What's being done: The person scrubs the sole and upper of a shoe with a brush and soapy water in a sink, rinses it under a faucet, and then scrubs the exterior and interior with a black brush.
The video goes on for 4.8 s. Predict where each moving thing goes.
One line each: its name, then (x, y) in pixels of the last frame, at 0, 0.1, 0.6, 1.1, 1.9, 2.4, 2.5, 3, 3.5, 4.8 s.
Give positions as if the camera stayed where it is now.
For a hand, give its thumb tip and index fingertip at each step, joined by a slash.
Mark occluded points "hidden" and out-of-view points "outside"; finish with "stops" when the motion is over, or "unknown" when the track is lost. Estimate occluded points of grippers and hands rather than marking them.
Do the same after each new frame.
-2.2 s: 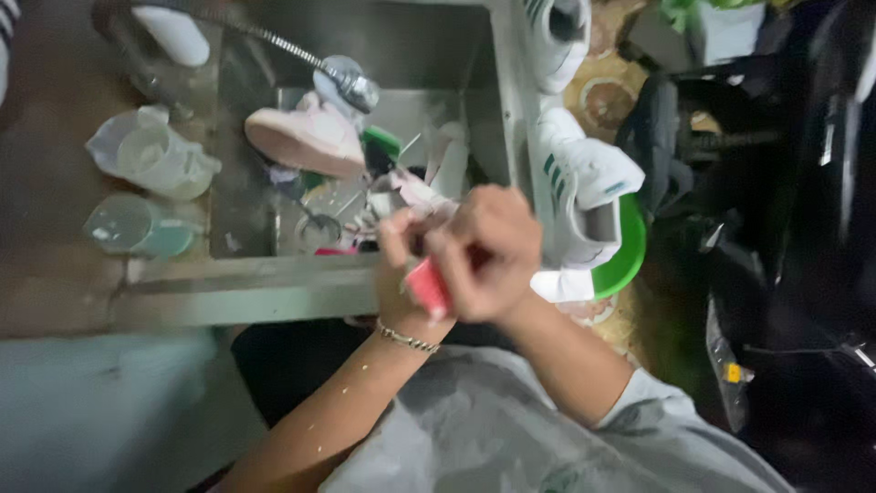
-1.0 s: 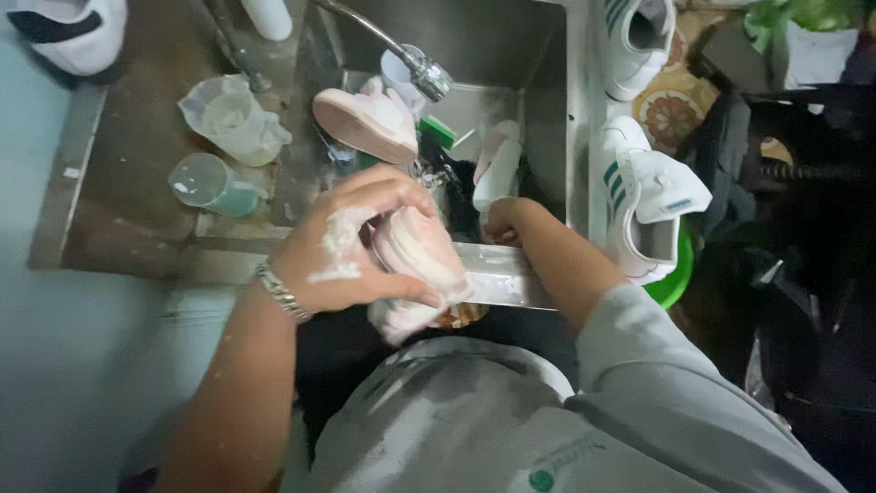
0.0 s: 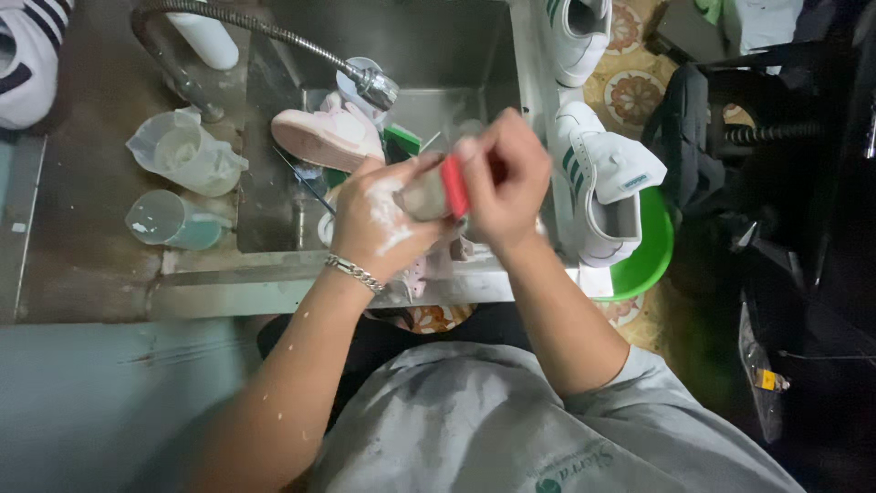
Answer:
pink and white sneaker: (422, 233) (425, 254) (439, 220) (414, 241) (352, 284) (355, 288) (334, 318) (352, 309) (331, 337) (359, 325)
red scrub brush: (441, 189) (409, 246) (465, 162) (426, 209) (363, 281) (360, 234) (342, 312) (357, 247) (344, 321) (359, 277)
left hand: (445, 219)/(437, 169) (444, 214)/(435, 179) (457, 219)/(442, 185) (434, 211)/(417, 184) (376, 269)/(360, 222) (368, 312)/(326, 286) (365, 310)/(327, 290) (364, 338)/(318, 318) (335, 353)/(304, 344) (331, 375)/(332, 320)
right hand: (459, 145)/(464, 172) (430, 176)/(440, 193) (479, 123)/(476, 157) (433, 166)/(443, 195) (371, 195)/(385, 227) (349, 198)/(368, 232) (327, 240)/(347, 266) (347, 217)/(363, 243) (320, 260)/(343, 277) (357, 225)/(360, 237)

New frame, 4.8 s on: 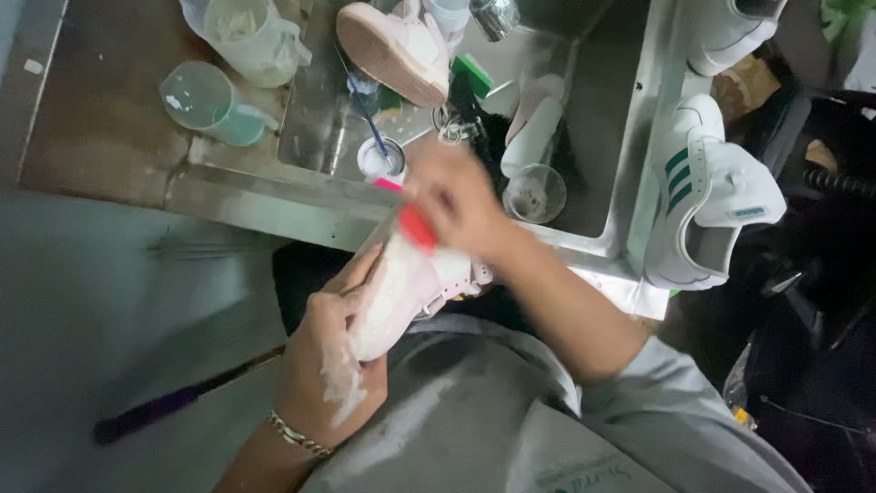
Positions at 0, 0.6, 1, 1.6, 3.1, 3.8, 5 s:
pink and white sneaker: (411, 285) (415, 267) (394, 292) (409, 266) (404, 268) (394, 242) (391, 202)
red scrub brush: (416, 227) (435, 188) (407, 259) (434, 190) (435, 195) (489, 153) (477, 199)
left hand: (369, 331)/(383, 271) (374, 323)/(378, 272) (363, 321)/(354, 297) (358, 318)/(346, 294) (356, 316)/(341, 290) (341, 275)/(306, 219) (419, 278)/(409, 262)
right hand: (430, 169)/(428, 183) (437, 152)/(451, 173) (418, 189)/(415, 198) (440, 153)/(443, 167) (430, 160)/(448, 184) (488, 120)/(479, 134) (500, 177)/(502, 211)

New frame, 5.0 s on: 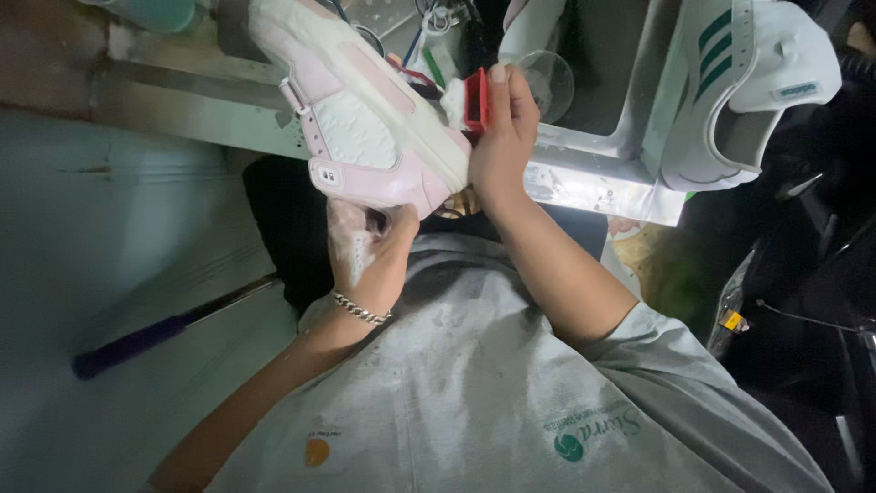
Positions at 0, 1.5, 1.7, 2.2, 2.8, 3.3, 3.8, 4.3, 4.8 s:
pink and white sneaker: (367, 110) (373, 104) (382, 100) (411, 107) (444, 107) (432, 98) (399, 86) (338, 60) (314, 101)
red scrub brush: (471, 101) (477, 97) (494, 89) (542, 133) (595, 105) (579, 111) (505, 136) outside (393, 11)
left hand: (407, 200)/(394, 182) (444, 223)/(392, 198) (451, 194)/(412, 177) (480, 177)/(434, 168) (483, 170)/(445, 168) (480, 160)/(451, 116) (455, 135)/(413, 56) (372, 172)/(347, 122) (347, 201)/(318, 188)
right hand: (498, 69)/(500, 115) (504, 69)/(501, 114) (522, 64)/(510, 99) (564, 92)/(560, 127) (636, 70)/(609, 112) (642, 49)/(607, 107) (572, 58)/(541, 106) outside (437, 87)/(446, 78)

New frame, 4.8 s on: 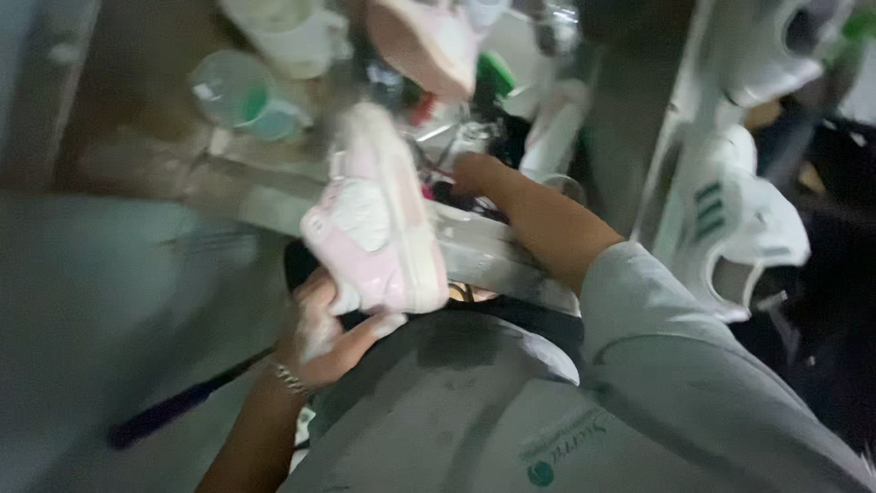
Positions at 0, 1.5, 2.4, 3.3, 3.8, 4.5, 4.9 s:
pink and white sneaker: (376, 219) (361, 249) (369, 234) (358, 241) (368, 231) (373, 219) (383, 214)
red toothbrush: (441, 173) (173, 107) (400, 339) (451, 190) (447, 164) stops
black handled brush: hidden hidden (470, 122) (470, 122) (478, 102) (543, 120) (547, 212)
left hand: (395, 307)/(368, 291) (379, 328)/(350, 277) (411, 324)/(368, 279) (383, 329)/(346, 276) (401, 337)/(350, 286) (403, 312)/(360, 269) (407, 311)/(371, 285)
right hand: (450, 183)/(458, 176) (277, 75)/(285, 79) (439, 281)/(440, 274) (480, 171)/(481, 164) (478, 135)/(490, 129) (543, 139)/(544, 166) (577, 211)/(577, 220)

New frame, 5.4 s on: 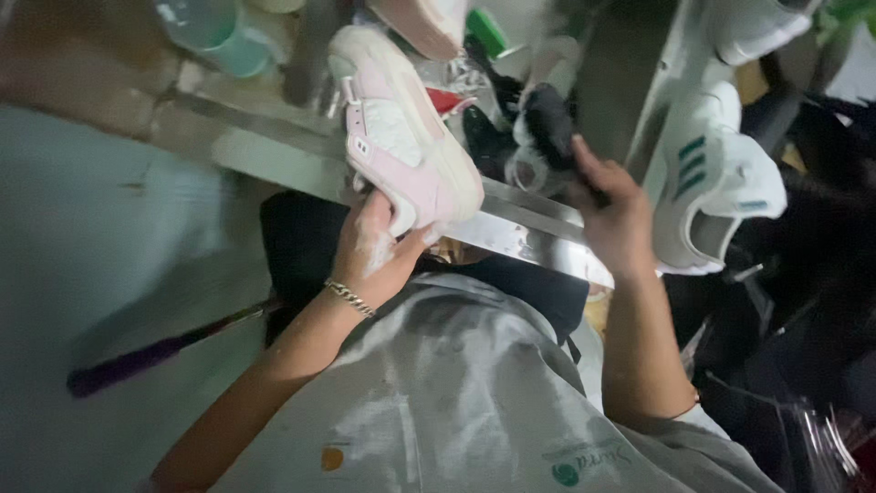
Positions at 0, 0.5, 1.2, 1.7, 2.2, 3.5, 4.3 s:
pink and white sneaker: (404, 137) (421, 110) (424, 108) (425, 119) (463, 134) (466, 147) (469, 151)
black handled brush: (558, 137) (515, 184) (524, 186) (580, 144) (574, 135) stops
left hand: (438, 222)/(409, 198) (476, 209)/(458, 199) (478, 208)/(457, 204) (490, 204)/(457, 196) (474, 173)/(454, 204) (470, 209)/(437, 217) (459, 172)/(437, 205)
right hand: (576, 186)/(579, 142) (511, 212)/(514, 207) (520, 206)/(521, 202) (573, 177)/(571, 169) (571, 177)/(576, 159) stops

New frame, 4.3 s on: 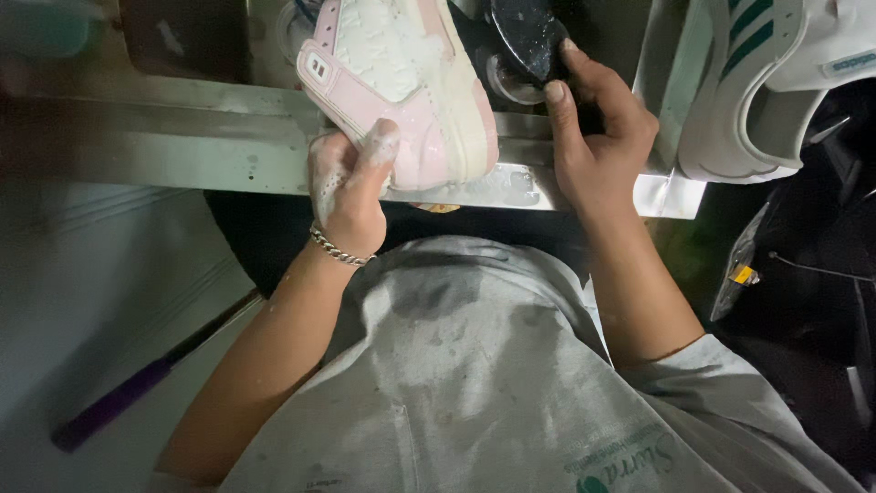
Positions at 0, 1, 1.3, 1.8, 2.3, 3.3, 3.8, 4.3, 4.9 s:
pink and white sneaker: (400, 89) (426, 128) (436, 146) (430, 150) (440, 147) (370, 166) (386, 163) (401, 110) outside
black handled brush: (531, 41) (508, 97) (525, 94) (462, 192) (497, 93) hidden hidden hidden outside
left hand: (390, 128)/(379, 175) (436, 253)/(400, 173) (445, 273)/(416, 204) (439, 276)/(405, 178) (458, 276)/(399, 154) (415, 280)/(368, 206) (419, 286)/(379, 206) (439, 225)/(395, 135) outside
right hand: (555, 85)/(570, 50) (537, 154)/(543, 124) (549, 152)/(548, 133) (514, 195)/(513, 187) (528, 164)/(531, 150) unknown

